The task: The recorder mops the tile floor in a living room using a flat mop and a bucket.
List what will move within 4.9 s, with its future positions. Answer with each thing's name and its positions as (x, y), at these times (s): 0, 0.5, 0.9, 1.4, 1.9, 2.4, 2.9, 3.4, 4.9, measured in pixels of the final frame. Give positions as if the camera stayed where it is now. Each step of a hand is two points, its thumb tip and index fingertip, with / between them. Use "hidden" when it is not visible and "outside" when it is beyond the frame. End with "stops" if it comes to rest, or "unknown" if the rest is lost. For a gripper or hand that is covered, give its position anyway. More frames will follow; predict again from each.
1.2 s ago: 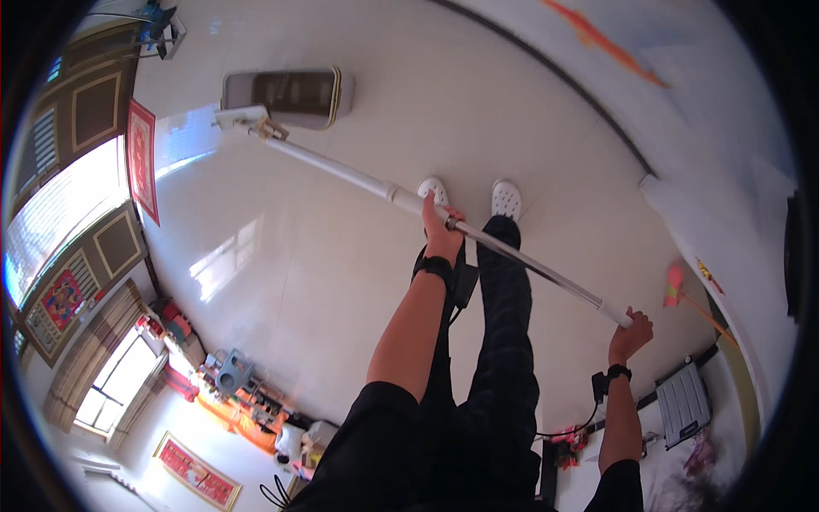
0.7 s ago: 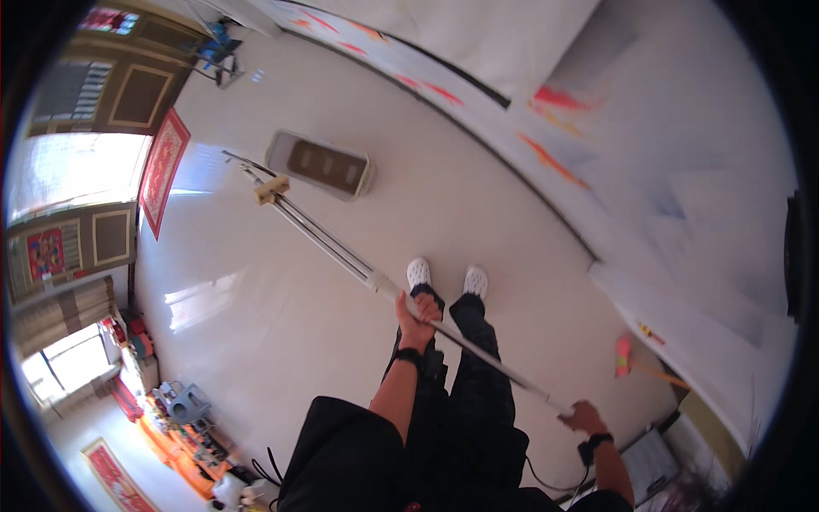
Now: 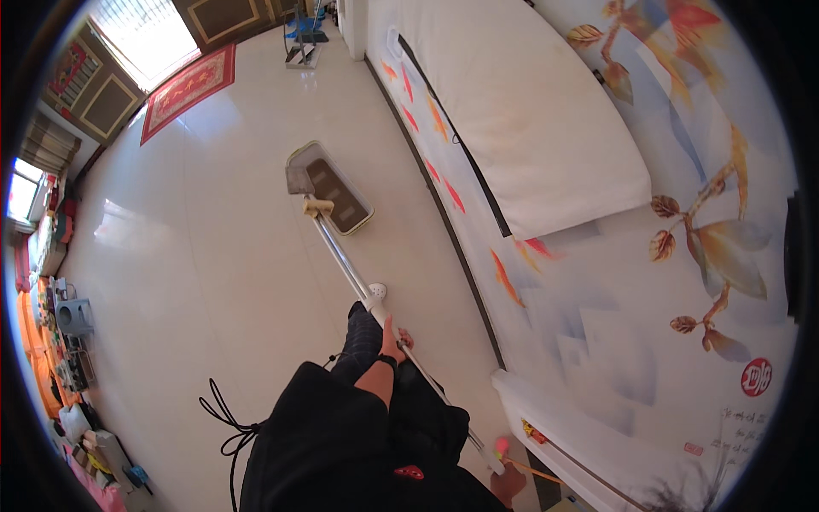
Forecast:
flat mop with white and silver handle: (384, 320) (392, 307) (387, 307) (388, 295) (386, 290) (383, 257) stops
left hand: (386, 314)/(400, 328) (385, 286)/(399, 302) (382, 287)/(394, 304) (387, 283)/(396, 299) (388, 276)/(394, 291) (382, 244)/(388, 258) (377, 244)/(386, 258) (378, 246)/(388, 260) (372, 243)/(380, 256)
right hand: (496, 465)/(502, 469) (496, 461)/(501, 463) (491, 460)/(496, 462) (494, 461)/(503, 462) (486, 454)/(507, 456) (510, 414)/(531, 401) (504, 422)/(525, 410) (509, 419)/(530, 407) (499, 436)/(524, 419)

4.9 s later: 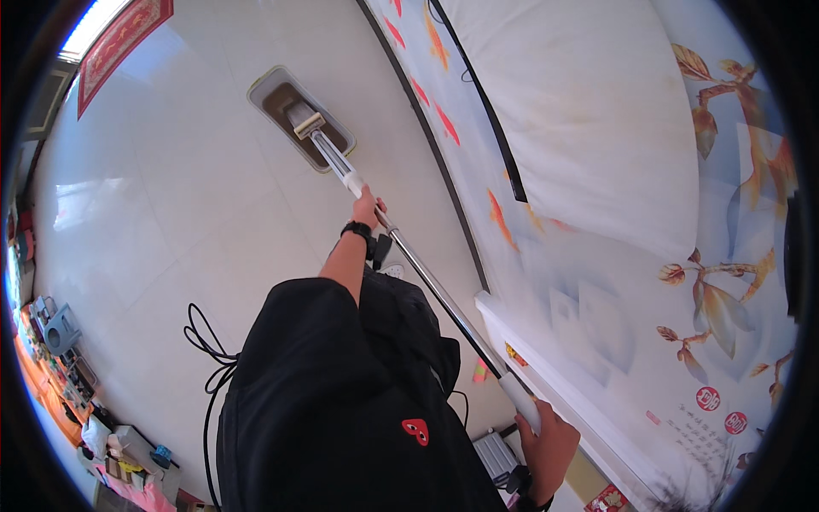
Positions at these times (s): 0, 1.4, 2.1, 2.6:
flat mop with white and silver handle: (386, 224) (377, 218) (367, 238) (382, 224)
left hand: (363, 183)/(372, 196) (360, 190)/(367, 201) (369, 236)/(364, 237) (389, 280)/(384, 283)
right hand: (521, 423)/(540, 410) (513, 420)/(533, 423) (471, 389)/(465, 407) (469, 348)/(476, 356)

